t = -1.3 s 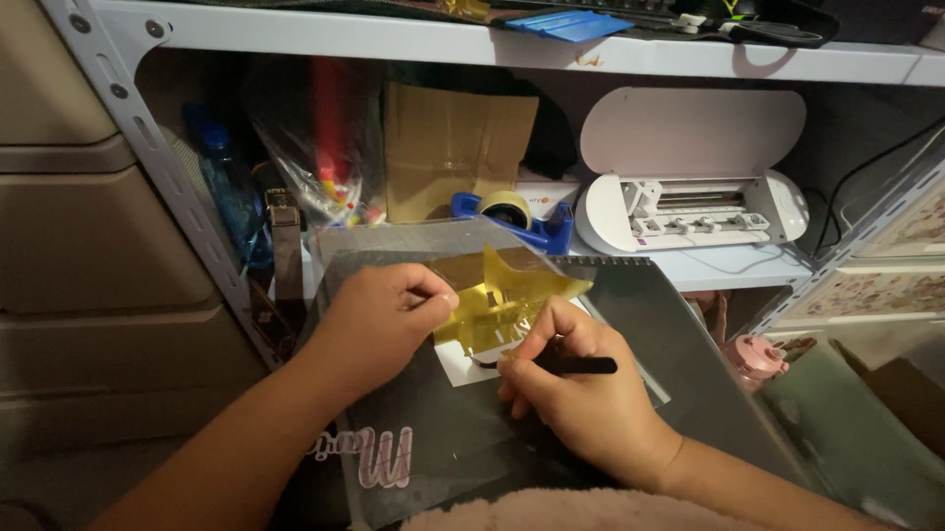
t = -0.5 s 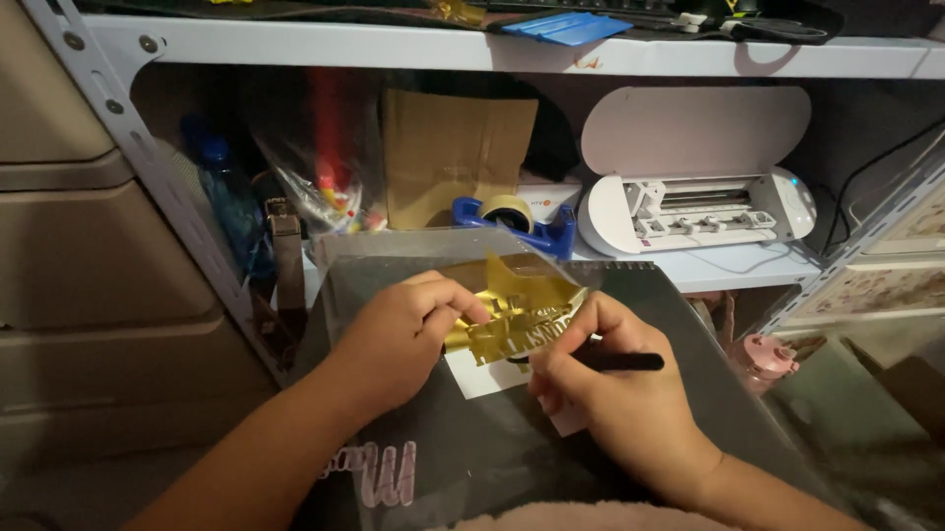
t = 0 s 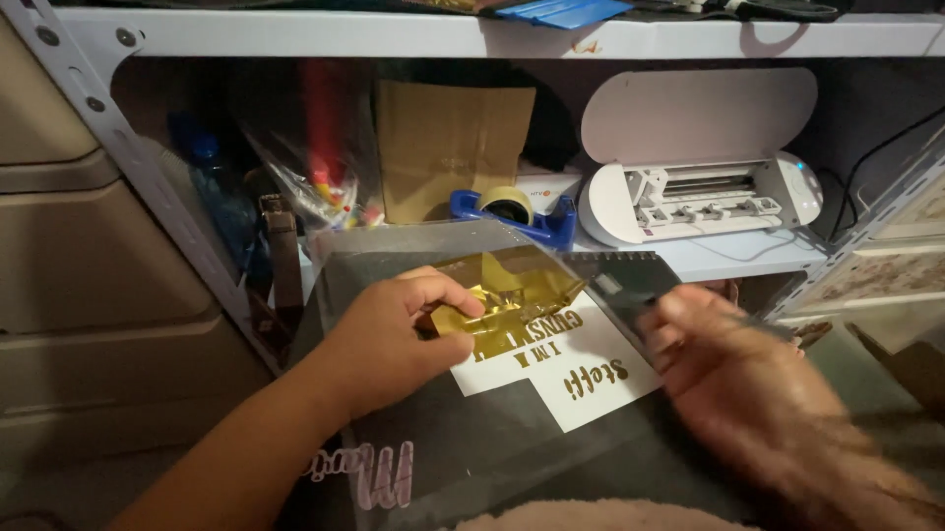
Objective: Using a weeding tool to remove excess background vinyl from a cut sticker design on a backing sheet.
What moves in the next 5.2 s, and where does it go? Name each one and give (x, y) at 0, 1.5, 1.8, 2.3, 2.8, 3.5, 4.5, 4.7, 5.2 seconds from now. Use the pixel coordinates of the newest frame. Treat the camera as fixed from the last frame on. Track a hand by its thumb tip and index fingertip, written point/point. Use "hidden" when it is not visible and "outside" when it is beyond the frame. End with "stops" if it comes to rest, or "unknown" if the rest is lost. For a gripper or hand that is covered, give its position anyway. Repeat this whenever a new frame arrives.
black weeding tweezers: (682, 307) (561, 370) (559, 372) (551, 390) (551, 384) stops
left hand: (461, 339)/(482, 323) (457, 329)/(488, 309) (459, 329)/(489, 310) (458, 326)/(479, 321) stops
right hand: (666, 306)/(688, 299) (519, 358)/(550, 361) (518, 358)/(560, 367) (511, 377)/(552, 389) (512, 369)/(555, 385) (511, 371)/(552, 388) (513, 371)/(556, 388) (511, 371)/(554, 389) (509, 369)/(550, 384)

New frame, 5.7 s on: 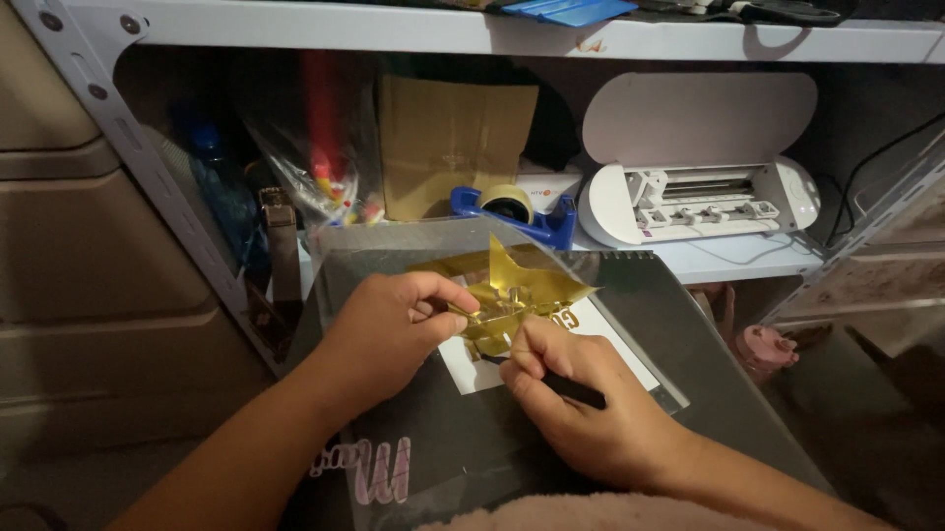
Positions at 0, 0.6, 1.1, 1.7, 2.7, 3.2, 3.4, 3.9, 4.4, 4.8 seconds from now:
black weeding tweezers: (546, 378) (546, 375) (547, 376) (551, 380) (545, 389) (545, 390) (545, 388) (542, 392) (587, 385) (654, 338)
right hand: (521, 372)/(550, 380) (513, 362)/(549, 378) (512, 365)/(553, 379) (510, 366)/(558, 386) (509, 376)/(550, 395) (511, 375)/(551, 394) (514, 376)/(549, 393) (510, 377)/(550, 397) (533, 373)/(551, 374) (613, 323)/(615, 336)

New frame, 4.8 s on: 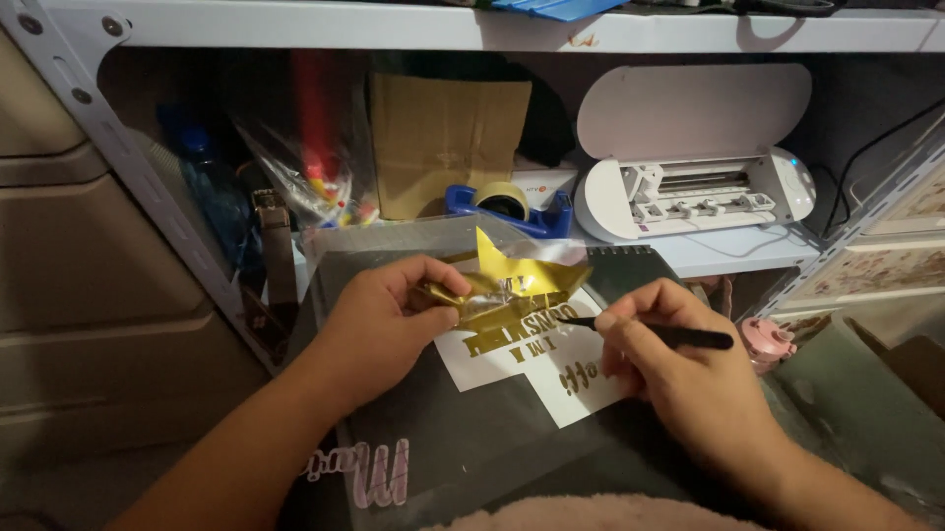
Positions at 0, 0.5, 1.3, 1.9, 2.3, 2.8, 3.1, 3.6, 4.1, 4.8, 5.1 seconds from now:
black weeding tweezers: (650, 332) (630, 311) (627, 315) (666, 309) (645, 318) (637, 318) (633, 301) (610, 304) (606, 306) stops
gold excess vinyl film: (508, 288) (508, 288) (524, 286) (527, 296) (520, 296) (513, 293) stops
left hand: (454, 312)/(466, 302) (450, 314)/(496, 291) (525, 301)/(477, 296) (510, 288)/(532, 288) (510, 280)/(522, 290) (521, 294)/(519, 289) (517, 292)/(521, 290) (513, 290)/(522, 290) stops
right hand: (608, 318)/(611, 331) (590, 302)/(602, 329) (597, 309)/(597, 325) (641, 313)/(635, 313) (620, 311)/(618, 327) (597, 312)/(614, 330) (593, 296)/(606, 304) (574, 291)/(589, 303) (570, 297)/(583, 309) stops

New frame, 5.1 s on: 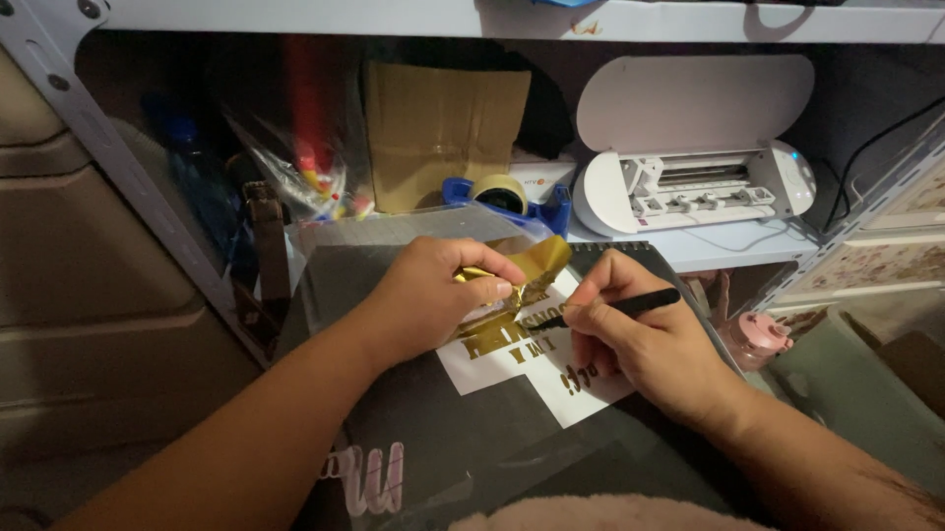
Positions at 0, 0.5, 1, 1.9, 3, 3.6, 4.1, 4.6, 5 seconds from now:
black weeding tweezers: (605, 311) (608, 306) (637, 270) (603, 281) (593, 282) (609, 280) stops
left hand: (506, 286)/(519, 288) (507, 284)/(518, 288) (507, 284)/(524, 286) (505, 305)/(529, 281) (490, 291)/(528, 275) (523, 292)/(523, 279) (512, 280)/(515, 277) (510, 276)/(528, 270) (503, 268)/(534, 268)
right hand: (567, 301)/(583, 313) (571, 299)/(585, 310) (627, 267)/(620, 271) (573, 306)/(587, 282) (559, 303)/(581, 280) (575, 288)/(600, 273) (576, 288)/(600, 273) (580, 289)/(600, 274) (572, 291)/(593, 275)

